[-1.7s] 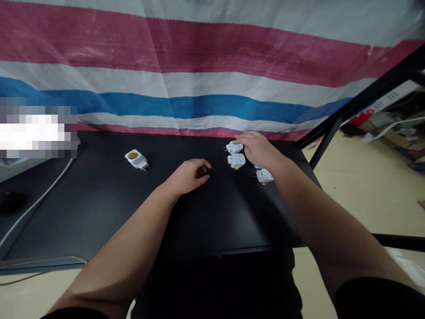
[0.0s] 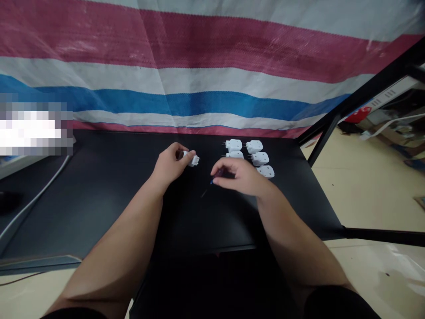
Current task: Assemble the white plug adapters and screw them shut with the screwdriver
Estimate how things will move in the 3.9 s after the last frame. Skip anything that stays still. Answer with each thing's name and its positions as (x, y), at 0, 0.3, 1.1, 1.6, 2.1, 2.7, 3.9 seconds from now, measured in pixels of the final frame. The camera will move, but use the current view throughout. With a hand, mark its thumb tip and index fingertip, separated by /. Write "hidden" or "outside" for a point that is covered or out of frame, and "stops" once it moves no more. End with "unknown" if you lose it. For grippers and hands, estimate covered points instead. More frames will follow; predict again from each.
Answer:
white plug adapter with red switch: (191, 159) (201, 164) (216, 174) (218, 178) (214, 180) (216, 182) (217, 183)
small screwdriver: (211, 184) (227, 151) (236, 151) (231, 155) (222, 160) (222, 162) (219, 165)
left hand: (194, 152)/(188, 154) (200, 159)/(194, 155) (213, 185)/(215, 166) (209, 188)/(219, 174) (208, 189)/(219, 176) (215, 190)/(223, 177) (214, 192)/(224, 180)
right hand: (212, 181)/(211, 176) (231, 143)/(231, 138) (240, 143)/(244, 139) (228, 149)/(236, 147) (218, 156)/(225, 154) (213, 162)/(220, 160) (217, 160)/(212, 145)

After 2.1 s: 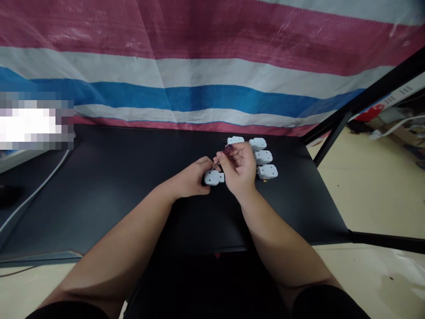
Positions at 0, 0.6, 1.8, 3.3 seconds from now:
left hand: (207, 187)/(219, 173) (215, 188)/(223, 175) (213, 190)/(224, 178) (215, 193)/(222, 179)
right hand: (218, 153)/(226, 151) (213, 159)/(220, 157) (216, 158)/(212, 141) (236, 145)/(226, 162)

